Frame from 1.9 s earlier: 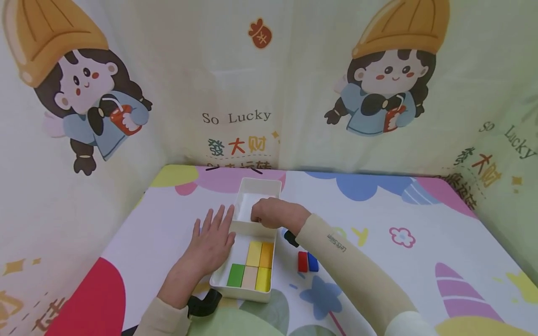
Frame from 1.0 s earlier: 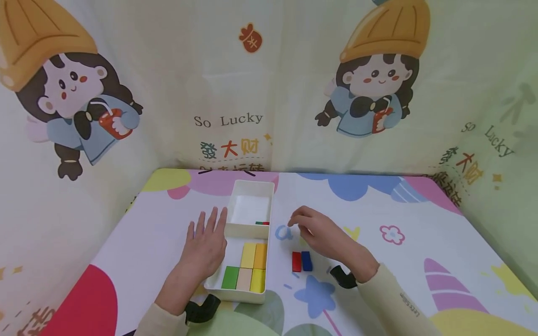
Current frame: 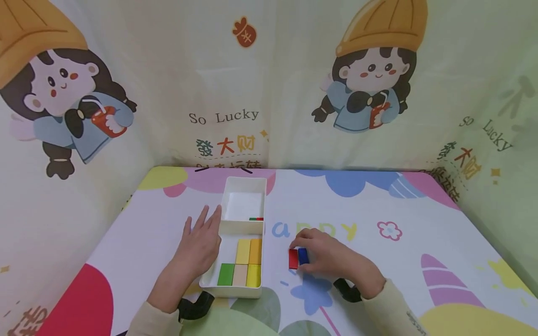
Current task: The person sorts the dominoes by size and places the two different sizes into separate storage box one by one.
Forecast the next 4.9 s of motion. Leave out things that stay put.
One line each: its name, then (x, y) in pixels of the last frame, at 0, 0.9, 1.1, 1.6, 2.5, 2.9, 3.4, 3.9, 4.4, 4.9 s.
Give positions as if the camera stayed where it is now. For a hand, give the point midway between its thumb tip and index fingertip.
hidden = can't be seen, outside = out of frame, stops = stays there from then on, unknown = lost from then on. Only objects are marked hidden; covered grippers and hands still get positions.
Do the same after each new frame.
small blue domino: (303, 256) (308, 245) (308, 245) (308, 243) (305, 242) (299, 237) (290, 223) (279, 214) (256, 208) (245, 210)
right hand: (295, 264) (301, 251) (301, 252) (303, 250) (301, 249) (295, 244) (286, 231) (274, 222) (251, 216) (238, 216)

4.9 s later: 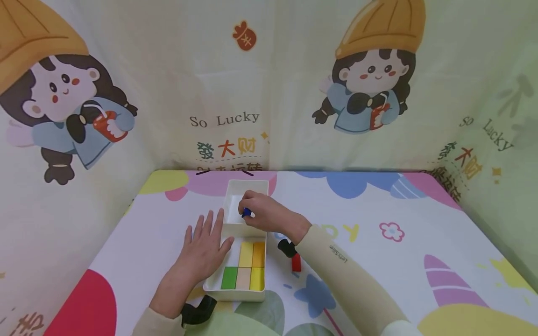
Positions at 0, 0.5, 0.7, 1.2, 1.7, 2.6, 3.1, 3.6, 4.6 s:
right hand: (240, 218) (235, 224) (234, 227) (241, 230) (244, 226) (296, 257) (292, 267) (293, 266) (296, 264)

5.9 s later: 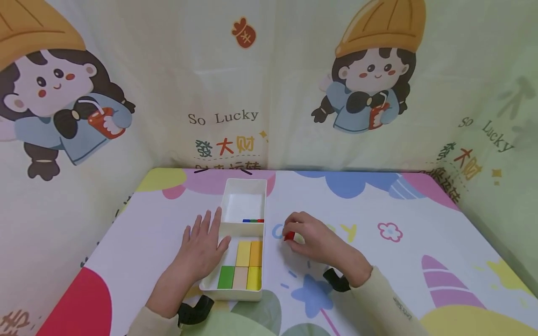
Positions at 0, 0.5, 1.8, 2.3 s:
small red domino: (289, 236) (273, 217) (235, 211) hidden
right hand: (286, 245) (269, 225) (227, 221) (227, 224)

